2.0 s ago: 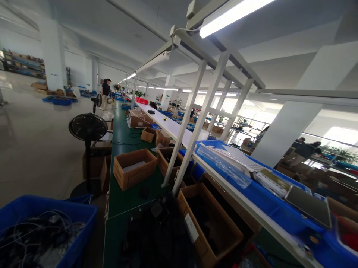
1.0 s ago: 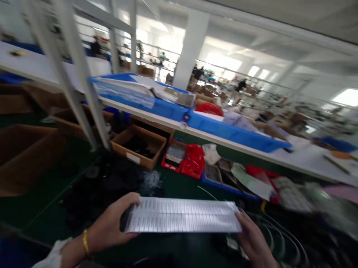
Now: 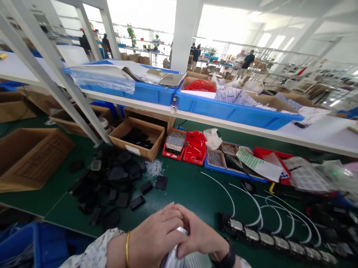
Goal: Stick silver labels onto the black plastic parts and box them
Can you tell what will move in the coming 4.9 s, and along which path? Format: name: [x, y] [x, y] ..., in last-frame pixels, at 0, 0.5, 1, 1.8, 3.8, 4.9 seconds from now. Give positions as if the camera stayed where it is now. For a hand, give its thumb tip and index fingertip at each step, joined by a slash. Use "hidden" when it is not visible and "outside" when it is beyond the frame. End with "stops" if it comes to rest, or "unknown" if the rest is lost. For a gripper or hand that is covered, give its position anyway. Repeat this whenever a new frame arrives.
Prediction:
silver label strip: [178, 255] [175, 220] [163, 212] [162, 214] hidden hidden
small roll of silver labels: hidden hidden hidden [152, 195] hidden outside
left hand: outside/[190, 250] [168, 201]/[178, 206] [152, 196]/[160, 194] [155, 200]/[158, 190] unknown
right hand: outside/[169, 214] [162, 222]/[169, 191] [161, 200]/[166, 202] [162, 196]/[161, 204] unknown

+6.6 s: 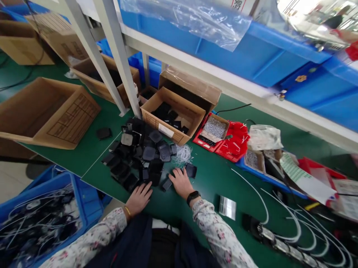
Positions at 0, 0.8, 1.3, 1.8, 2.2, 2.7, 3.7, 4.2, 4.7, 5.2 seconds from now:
black square plastic cover: [191, 170] [191, 170] [191, 170] [189, 169] [213, 172] [216, 174] stops
black square plastic cover: [178, 172] [200, 203] [205, 186] stops
black square plastic cover: hidden [202, 214] [212, 204] stops
black square plastic cover: hidden hidden hidden [177, 188] [183, 185] [194, 187] [190, 186] stops
black square plastic cover: hidden hidden hidden hidden hidden [159, 181] [170, 198] [177, 199] stops
black square plastic cover: hidden hidden hidden hidden hidden hidden [127, 173] [133, 181] [139, 166] [139, 165]
left hand: [149, 199]/[152, 191] [169, 211]/[178, 204] [164, 186]/[174, 181] [178, 185]/[179, 184] [173, 180]/[172, 172] [158, 179]/[162, 174] [149, 191]/[147, 179] [133, 181]/[131, 180] [137, 168]/[137, 161] [132, 187]/[130, 184]
right hand: [174, 181]/[168, 175] [207, 204]/[205, 206] [219, 202]/[220, 199] [192, 176]/[193, 163] [212, 174]/[219, 166] [178, 181]/[177, 176] [176, 193]/[172, 189] [152, 198]/[153, 190] [158, 197]/[157, 192] [157, 199]/[156, 191]

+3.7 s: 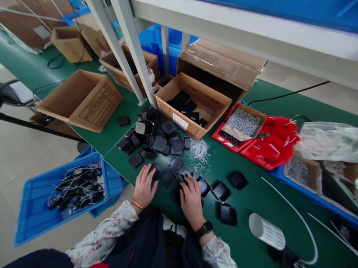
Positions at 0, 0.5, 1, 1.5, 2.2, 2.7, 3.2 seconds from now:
silver label strip: [267, 231] [267, 231] [267, 231] [267, 231] [270, 233] [287, 256] outside
black square plastic cover: [178, 194] [185, 197] [185, 197] [185, 197] [185, 197] hidden hidden
black square plastic cover: [136, 159] [142, 169] [149, 155] [149, 154] hidden hidden hidden
left hand: [156, 181]/[155, 169] [142, 168]/[141, 167] [147, 157]/[147, 150] [141, 174]/[139, 171] [148, 182]/[150, 169] [258, 257]/[245, 252] unknown
right hand: [183, 191]/[179, 185] [158, 190]/[161, 181] [164, 190]/[165, 184] [163, 191]/[163, 183] [270, 229]/[293, 236] outside/[294, 251] outside

